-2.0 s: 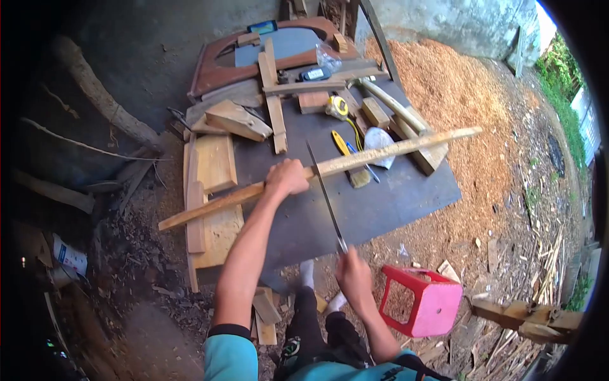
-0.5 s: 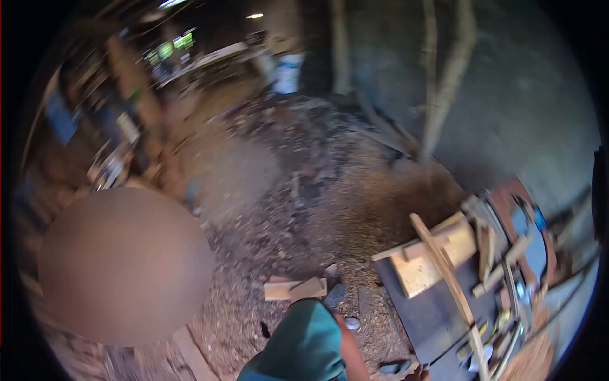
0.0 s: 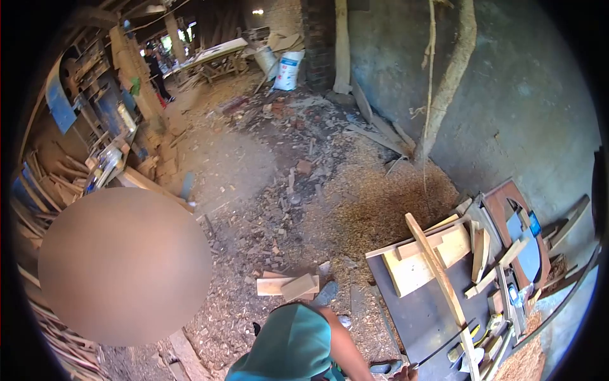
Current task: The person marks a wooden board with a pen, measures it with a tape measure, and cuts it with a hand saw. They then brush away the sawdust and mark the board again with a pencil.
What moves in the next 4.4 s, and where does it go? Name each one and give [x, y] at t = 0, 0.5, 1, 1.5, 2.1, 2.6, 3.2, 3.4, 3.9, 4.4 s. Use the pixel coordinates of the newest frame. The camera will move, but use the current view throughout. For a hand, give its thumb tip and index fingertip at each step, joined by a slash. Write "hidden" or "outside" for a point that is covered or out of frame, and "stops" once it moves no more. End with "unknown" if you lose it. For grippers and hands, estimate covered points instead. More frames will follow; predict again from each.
long narrow wooden strip: [455, 305] [455, 305] [462, 328] [455, 335] [456, 334] [455, 332] [456, 335] [458, 334] stops
long metal file with white wrapped handle: [440, 350] [441, 345] [445, 350] [468, 333] [442, 349] [469, 326] [461, 333] [440, 351] [471, 327] [450, 346]
left hand: outside [436, 353]/[440, 355] [452, 327]/[449, 323] [448, 328]/[450, 322] [451, 325]/[453, 322] [447, 326]/[449, 323] [449, 327]/[451, 322] [451, 324]/[452, 319] stops
right hand: [381, 341]/[377, 342] [398, 369]/[416, 361] [407, 374]/[429, 372] [433, 354]/[453, 351] [399, 371]/[425, 366] [429, 351]/[451, 345] [418, 362]/[443, 353] [402, 371]/[429, 364] [431, 353]/[456, 346] [417, 365]/[443, 357]

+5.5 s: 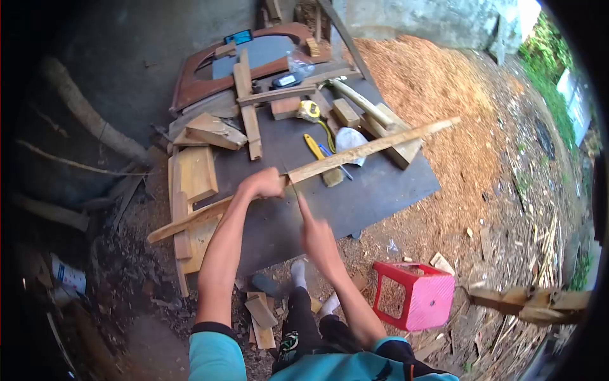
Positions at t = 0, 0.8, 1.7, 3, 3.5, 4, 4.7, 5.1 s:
long metal file with white wrapped handle: [290, 181] [291, 190] [285, 169] [289, 183] [339, 196] [283, 161] [289, 184] [294, 200]
right hand: [309, 222]/[306, 190] [307, 248]/[304, 213] [309, 224]/[300, 190] [312, 243]/[306, 208] [351, 290]/[360, 254] [298, 212]/[301, 183] [306, 238]/[304, 205] [311, 250]/[307, 218]

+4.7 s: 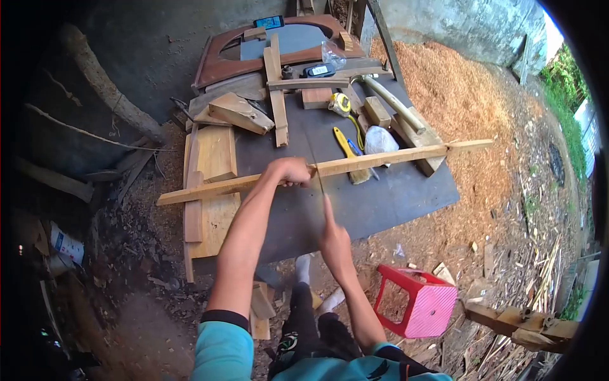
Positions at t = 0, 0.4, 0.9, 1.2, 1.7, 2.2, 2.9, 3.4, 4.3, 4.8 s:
long narrow wooden strip: [324, 170] [321, 167] [323, 166] [324, 165] [324, 160] [321, 160] stops
long metal file with white wrapped handle: [319, 176] [319, 191] [316, 163] [326, 188] [328, 187] [314, 130] [313, 126] [314, 152] [314, 172] [314, 143]
left hand: [306, 186]/[300, 184] [303, 184]/[299, 182] [304, 188]/[302, 182] [302, 182]/[299, 177] [303, 179]/[299, 174] [301, 178]/[298, 175] [301, 176]/[298, 169] [302, 171]/[298, 164] [303, 172]/[299, 170] [302, 172]/[295, 171]
right hand: [329, 234]/[333, 200] [332, 247]/[334, 214] [329, 225]/[330, 190] [336, 247]/[336, 212] [332, 253]/[333, 218] [322, 194]/[324, 161] [319, 197]/[321, 163] [322, 201]/[325, 169] [336, 258]/[339, 224] [322, 216]/[327, 182]

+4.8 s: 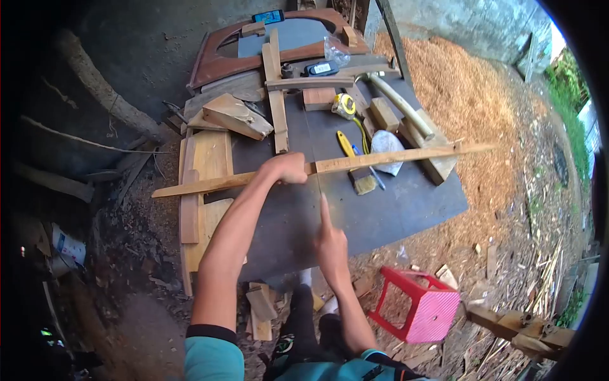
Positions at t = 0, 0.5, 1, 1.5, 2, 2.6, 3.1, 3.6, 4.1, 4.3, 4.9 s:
long narrow wooden strip: [323, 167] [329, 164] [328, 174] [321, 177] [322, 177] [313, 178] [299, 175] [304, 169] stops
long metal file with white wrapped handle: [315, 167] [345, 231] [321, 140] [317, 135] [307, 130] [307, 122] stops
yellow-handled paintbrush: [355, 160] [355, 160] [355, 160] [355, 160] [355, 160] [327, 145] [329, 145] [290, 165] [316, 161] [305, 181] [317, 157]
left hand: [303, 182]/[295, 182] [303, 182]/[296, 180] [320, 186]/[305, 176] [299, 187]/[298, 172] [280, 195]/[271, 167] [269, 193]/[265, 179] [270, 193]/[267, 184] [273, 186]/[272, 176] [271, 187]/[267, 181] stops
right hand: [324, 232]/[330, 196] [362, 311]/[370, 277] [376, 167]/[370, 151] [368, 157]/[364, 147] [347, 153]/[347, 151] [327, 149]/[332, 133] [323, 148]/[327, 145] [289, 162]/[292, 160] [307, 176]/[302, 169] [304, 193]/[295, 185] [310, 159]/[311, 154]

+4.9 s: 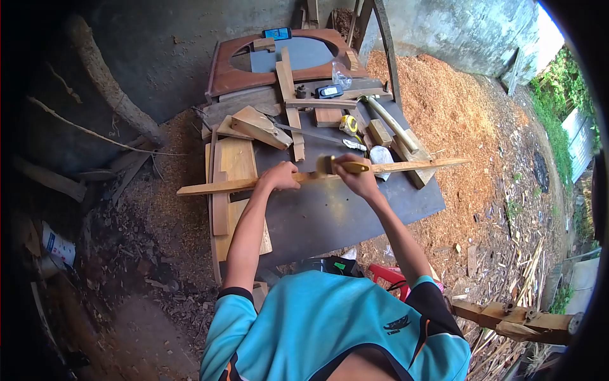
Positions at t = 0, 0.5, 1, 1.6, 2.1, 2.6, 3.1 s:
long narrow wooden strip: [322, 175] [325, 175] [328, 173] [350, 156] [432, 78] [407, 95] [413, 104]
yellow-handled paintbrush: [343, 166] [347, 167] [371, 160] [380, 167] [447, 113] [415, 124] [417, 119]
left hand: [297, 186]/[292, 181] [297, 188]/[293, 177] [299, 187]/[296, 175] [326, 158]/[329, 150] [417, 10]/outside [421, 55]/[410, 51] [418, 81]/[412, 82]
right hand: [336, 167]/[336, 164] [346, 164]/[346, 164] [364, 167]/[368, 163] [378, 163]/[377, 153] [441, 115]/[437, 106] [409, 129]/[409, 125] [407, 119]/[404, 113]

